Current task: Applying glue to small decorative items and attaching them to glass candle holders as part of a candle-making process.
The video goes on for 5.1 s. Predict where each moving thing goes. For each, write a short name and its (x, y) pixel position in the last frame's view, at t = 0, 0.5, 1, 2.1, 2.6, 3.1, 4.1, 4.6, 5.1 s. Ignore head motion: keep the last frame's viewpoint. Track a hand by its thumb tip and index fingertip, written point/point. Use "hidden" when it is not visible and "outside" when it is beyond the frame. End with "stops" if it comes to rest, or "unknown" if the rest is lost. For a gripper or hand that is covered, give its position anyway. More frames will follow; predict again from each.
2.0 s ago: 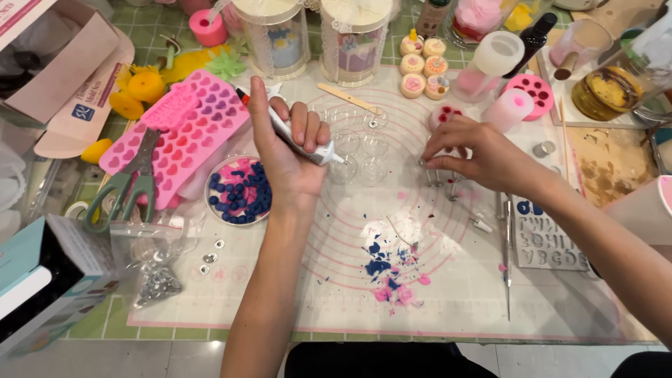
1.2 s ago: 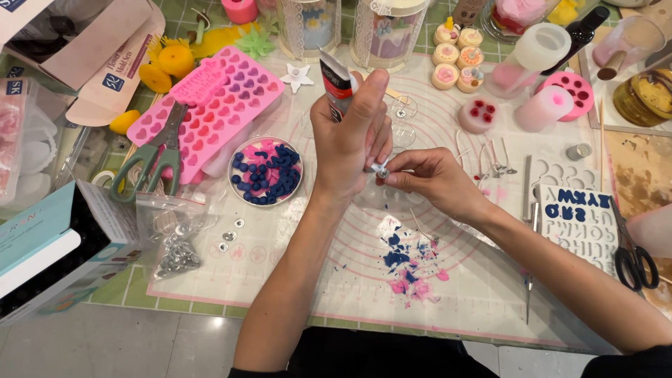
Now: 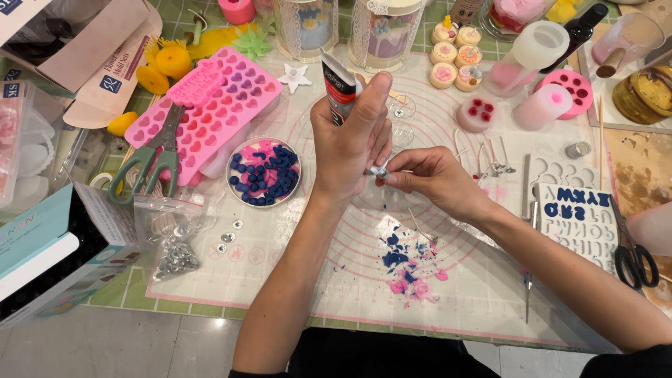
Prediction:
silver glue tube: (343, 102) (345, 102) (338, 102) (305, 113) stops
candle wick with metal tab: (380, 172) (379, 173) (382, 175) (379, 97) hidden hidden hidden hidden hidden
left hand: (380, 85)/(369, 117) (383, 85)/(368, 120) (374, 80)/(364, 116) (277, 59)/(299, 100) (272, 57)/(292, 98) (277, 57)/(294, 99) (279, 61)/(296, 102) stops
right hand: (391, 179)/(380, 177) (389, 179)/(379, 178) (391, 179)/(383, 179) (383, 89)/(383, 84) (375, 106)/(376, 103) (378, 107)/(378, 105) (374, 108)/(375, 106) stops

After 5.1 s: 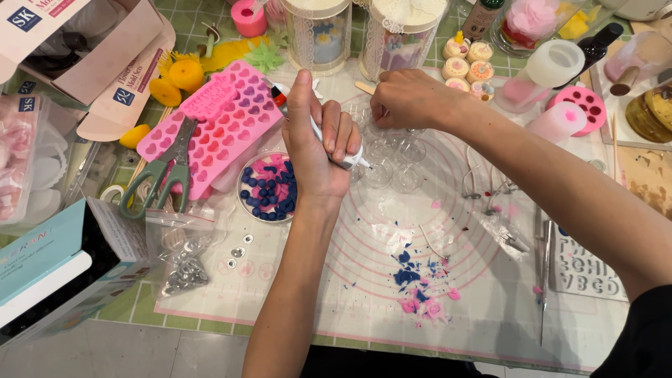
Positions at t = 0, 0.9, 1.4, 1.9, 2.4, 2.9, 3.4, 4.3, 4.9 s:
left hand: (297, 79)/(312, 121) (299, 79)/(311, 124) (297, 80)/(311, 124) (298, 80)/(311, 123) (274, 85)/(300, 123) (278, 84)/(302, 123) stops
right hand: (383, 125)/(386, 120) (389, 124)/(387, 122) (390, 122)/(388, 123) (388, 123)/(387, 123) (387, 124)/(387, 123) (387, 124)/(386, 123) (398, 101)/(385, 104) (389, 128)/(386, 120) (387, 127)/(384, 122)

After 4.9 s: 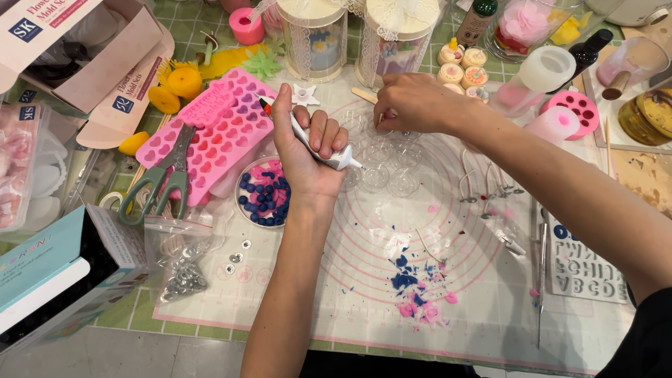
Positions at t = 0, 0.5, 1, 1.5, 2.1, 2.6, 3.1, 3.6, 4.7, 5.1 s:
right hand: (384, 132)/(380, 127) (384, 126)/(383, 125) (385, 126)/(384, 125) (384, 129)/(385, 123) (383, 127)/(384, 124) (382, 127)/(385, 125) (383, 129)/(382, 125) (385, 131)/(383, 126) (397, 120)/(381, 115) (385, 133)/(381, 126)

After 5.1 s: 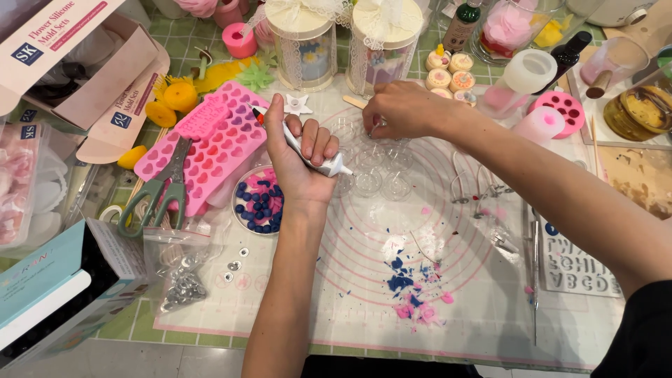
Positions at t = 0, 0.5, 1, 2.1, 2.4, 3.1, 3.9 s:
right hand: (376, 137)/(372, 131) (373, 134)/(375, 131) (375, 134)/(376, 132) (379, 135)/(377, 131) (379, 134)/(377, 131) (380, 122)/(380, 116) (409, 135)/(403, 127)

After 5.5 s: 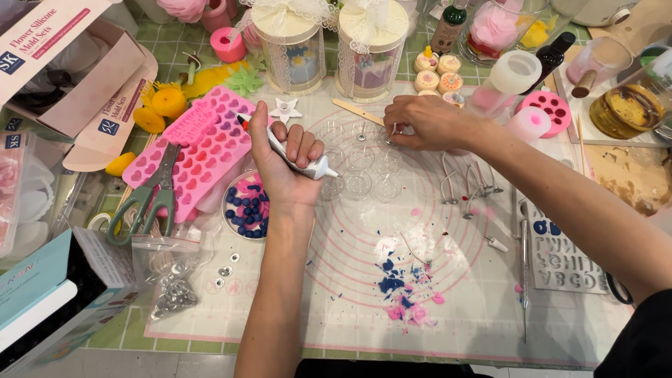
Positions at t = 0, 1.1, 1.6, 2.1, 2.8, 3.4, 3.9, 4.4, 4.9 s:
right hand: (396, 140)/(398, 136) (393, 143)/(395, 138) (392, 141)/(394, 135) (394, 142)/(392, 138) (393, 142)/(391, 139) (393, 142)/(391, 139) (393, 143)/(391, 139) (395, 141)/(392, 137) (442, 144)/(433, 141)

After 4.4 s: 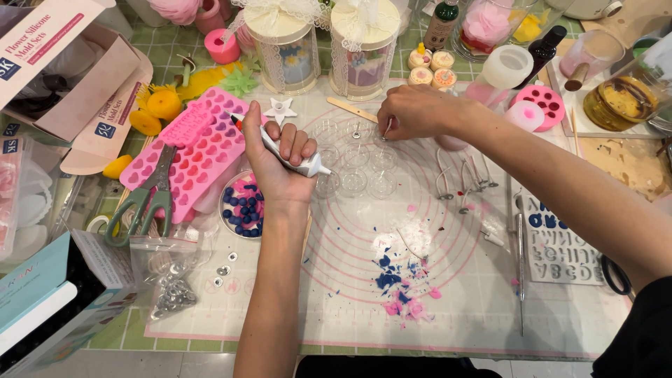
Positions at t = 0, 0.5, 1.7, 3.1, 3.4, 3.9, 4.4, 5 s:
silver glue tube: (273, 146) (276, 147) (312, 153) (414, 167) (419, 171) (418, 175) (293, 108) (287, 160)
candle wick with metal tab: (445, 196) (445, 196) (438, 203) hidden hidden hidden (422, 144) (366, 178)
left hand: (249, 106)/(271, 138) (246, 105)/(271, 137) (302, 107)/(311, 141) (445, 175)/(424, 159) (443, 180)/(423, 160) (439, 181)/(424, 161) (309, 100)/(321, 99) (243, 112)/(278, 149)
right hand: (391, 138)/(388, 134) (437, 139)/(428, 137) (448, 208)/(437, 205) (445, 172)/(454, 155) (448, 175)/(454, 160) (455, 176)/(453, 162) (438, 151)/(437, 141) (378, 180)/(376, 191)

